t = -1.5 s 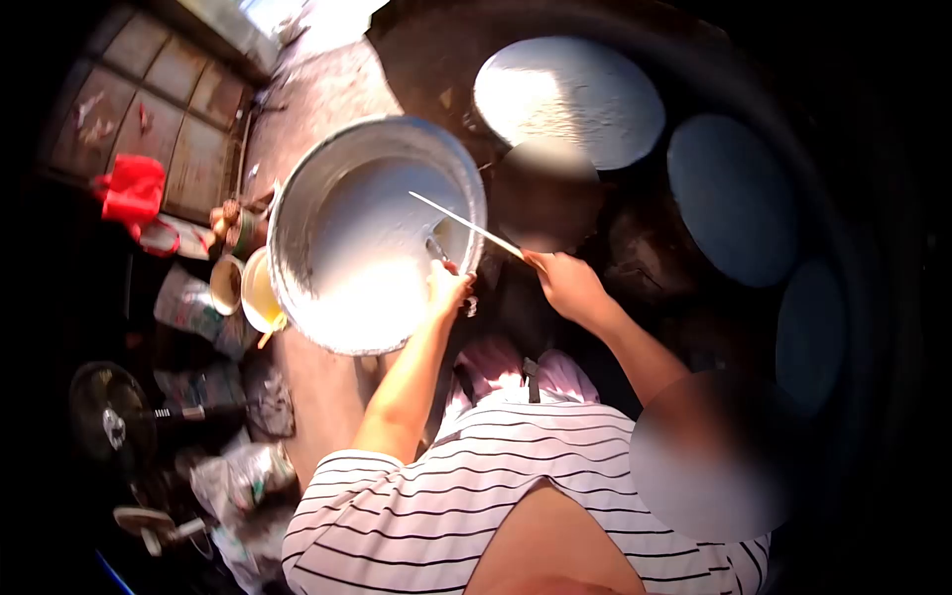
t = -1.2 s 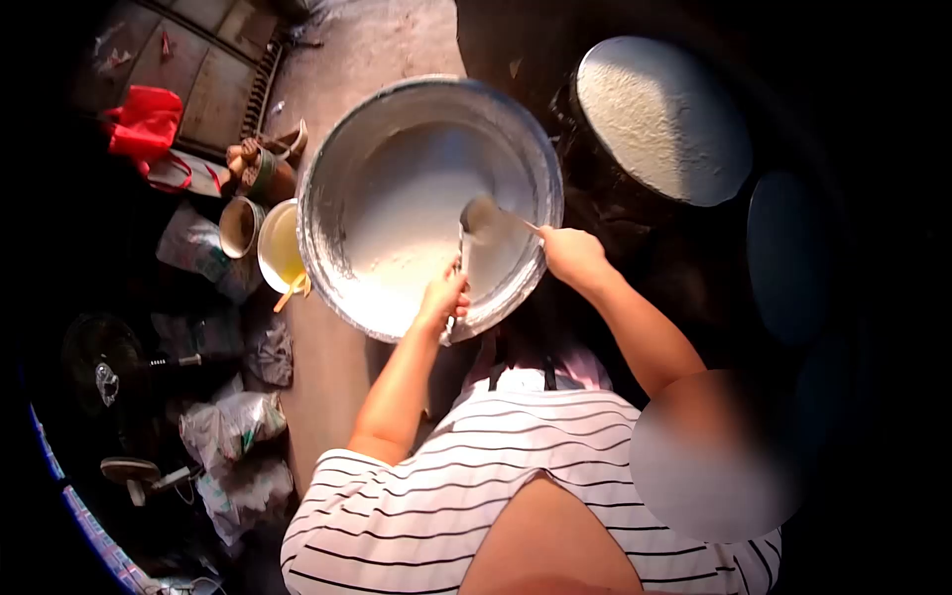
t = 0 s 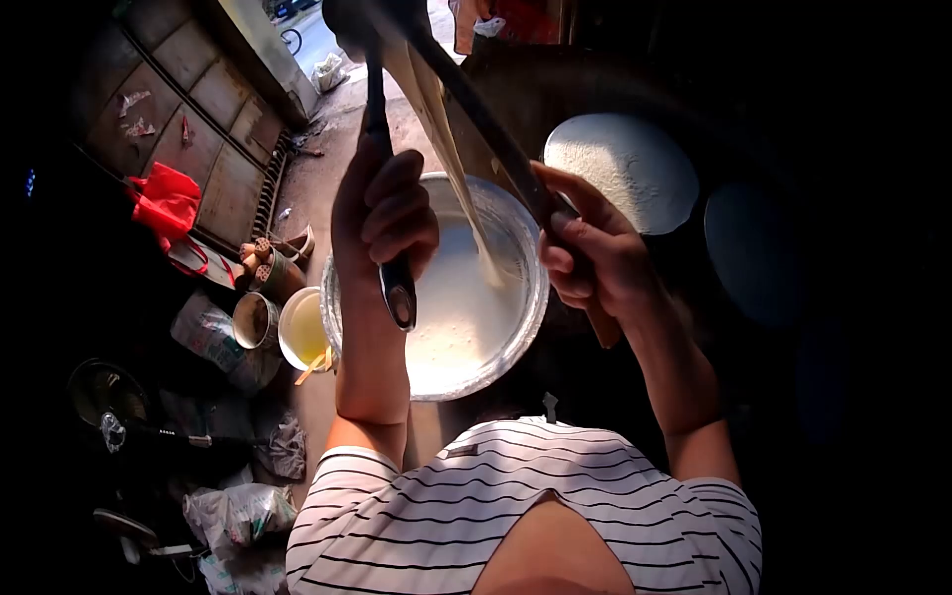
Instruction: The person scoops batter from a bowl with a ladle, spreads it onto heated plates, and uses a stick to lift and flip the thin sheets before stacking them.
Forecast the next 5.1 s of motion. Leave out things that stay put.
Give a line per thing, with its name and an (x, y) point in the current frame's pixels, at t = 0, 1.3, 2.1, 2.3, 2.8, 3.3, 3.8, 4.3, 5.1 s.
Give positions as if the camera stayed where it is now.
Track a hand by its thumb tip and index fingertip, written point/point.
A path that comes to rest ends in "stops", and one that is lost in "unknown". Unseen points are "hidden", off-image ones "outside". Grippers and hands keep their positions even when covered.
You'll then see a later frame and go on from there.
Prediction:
metal ladle: (376, 119) (467, 297) (331, 127) (421, 225) (832, 403) (801, 570) (807, 548) (825, 527) (842, 497)
flat wooden spreading stick: (495, 138) hidden (476, 130) (523, 243) (830, 461) (758, 587) (769, 585) (795, 566) (790, 576)
left hand: (366, 136)/(369, 185) (469, 302)/(468, 305) (322, 149)/(322, 196) (410, 231)/(392, 262) (811, 410)/(811, 422) (801, 567)/(799, 569) (799, 542)/(808, 545) (816, 517)/(825, 524) (835, 502)/(841, 495)
right hand: (563, 217)/(531, 170) (524, 337)/(513, 319) (542, 223)/(515, 175) (561, 310)/(547, 285) (783, 508)/(797, 491) (731, 583)/(736, 587) (750, 573)/(755, 580) (773, 563)/(777, 564) (765, 575)/(774, 575)

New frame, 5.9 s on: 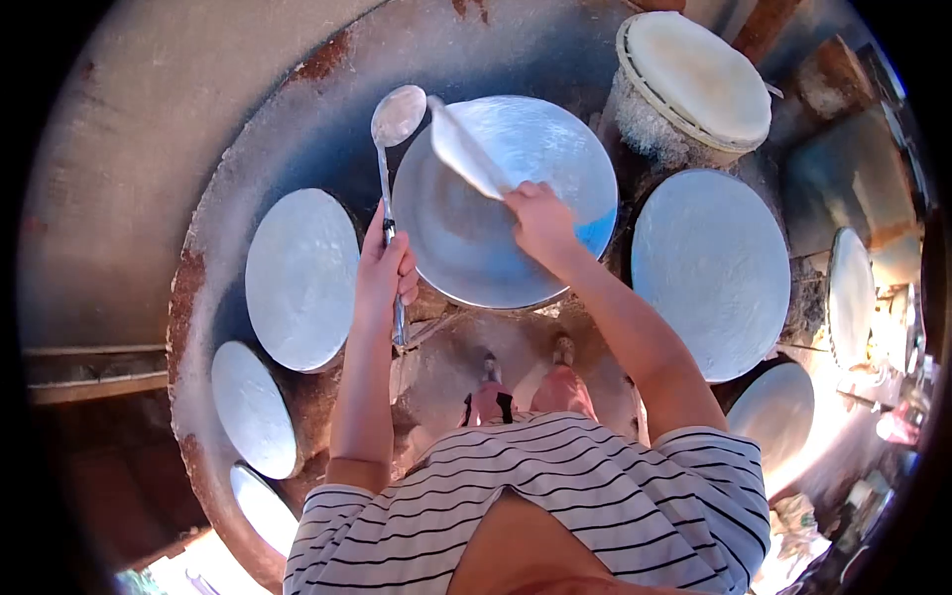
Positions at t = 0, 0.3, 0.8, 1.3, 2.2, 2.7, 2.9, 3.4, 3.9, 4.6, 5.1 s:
metal ladle: (388, 213) (387, 232) (365, 267) (346, 283) (365, 300) (306, 391) (299, 392) (349, 356) (462, 303) (495, 270) (478, 329)
flat wooden spreading stick: (479, 156) (541, 138) (519, 162) (484, 143) (550, 228) (433, 325) (500, 305) (547, 303) (588, 246) (579, 295) (530, 308)
left hand: (404, 239)/(388, 206) (407, 253)/(384, 223) (390, 285)/(359, 263) (372, 299)/(341, 279) (394, 334)/(358, 301) (334, 431)/(304, 390) (330, 436)/(301, 394) (372, 403)/(346, 355) (476, 356)/(457, 300) (486, 280)/(468, 319) (465, 322)/(459, 340)
right hand: (523, 222)/(507, 199) (595, 193)/(575, 175) (586, 177)/(570, 173) (554, 155)/(537, 152) (632, 225)/(615, 222) (444, 356)/(447, 340) (508, 360)/(515, 345) (564, 367)/(565, 347) (603, 307)/(604, 284) (600, 340)/(594, 310) (549, 345)/(555, 320)

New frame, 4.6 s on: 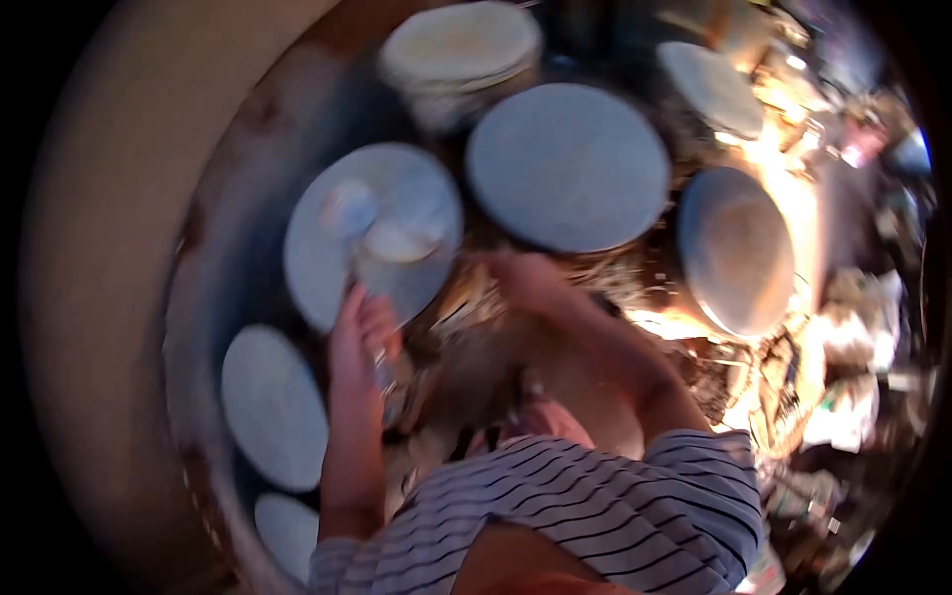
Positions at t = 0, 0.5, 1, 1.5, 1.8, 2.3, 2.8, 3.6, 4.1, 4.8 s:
metal ladle: (354, 271) (373, 321) (338, 332) (802, 306) (802, 309) (787, 258) (765, 221) (747, 204) (739, 206) (742, 239)
flat wooden spreading stick: (458, 257) (420, 291) (446, 320) (781, 321) (790, 327) (802, 296) (788, 282) (781, 244) (800, 270) (770, 219)
left hand: (356, 284)/(359, 317) (363, 324)/(364, 337) (323, 342)/(324, 378) (787, 299)/(804, 314) (799, 305)/(798, 316) (785, 274)/(786, 258) (755, 239)/(764, 221) (740, 233)/(741, 206) (736, 237)/(734, 207) (752, 269)/(735, 238)
right hand: (503, 277)/(480, 260) (456, 307)/(446, 285) (506, 366)/(494, 348) (752, 381)/(763, 364) (763, 368)/(771, 356) (767, 345)/(786, 326) (755, 329)/(767, 311) (764, 302)/(770, 284) (777, 312)/(782, 303) (780, 275)/(775, 259)

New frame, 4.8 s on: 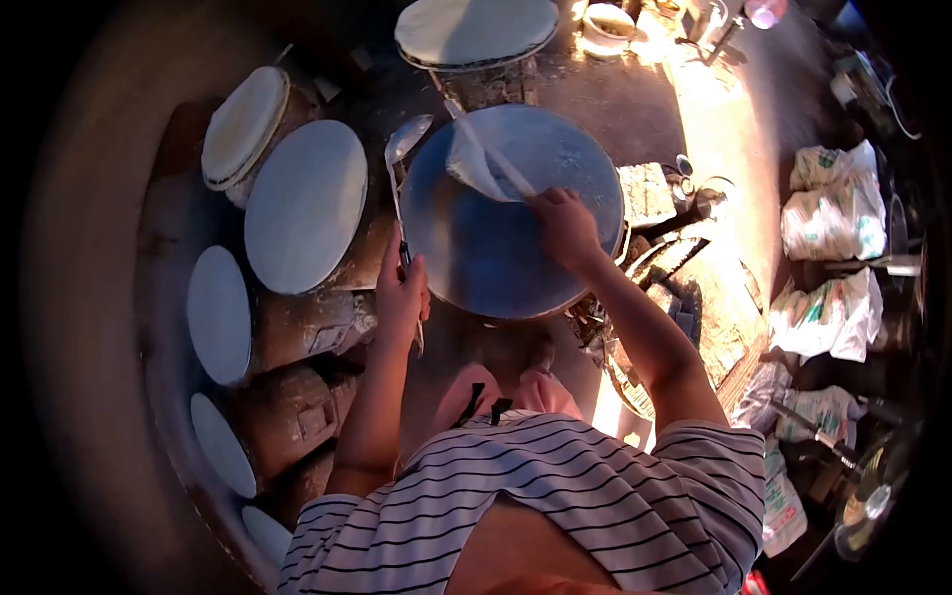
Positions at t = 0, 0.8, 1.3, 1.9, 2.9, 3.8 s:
metal ladle: (400, 228) (431, 315) (461, 328) (395, 312) (271, 361) (386, 335)
flat wooden spreading stick: (498, 159) (509, 144) (482, 206) (515, 234) (475, 381) (572, 331)
left hand: (423, 257)/(399, 228) (434, 370)/(423, 336) (457, 384)/(448, 346) (418, 355)/(393, 319) (290, 410)/(275, 367) (407, 391)/(385, 342)
right hand: (550, 222)/(532, 204) (568, 187)/(549, 175) (564, 214)/(546, 205) (593, 256)/(579, 249) (479, 365)/(488, 351) (586, 358)/(586, 345)

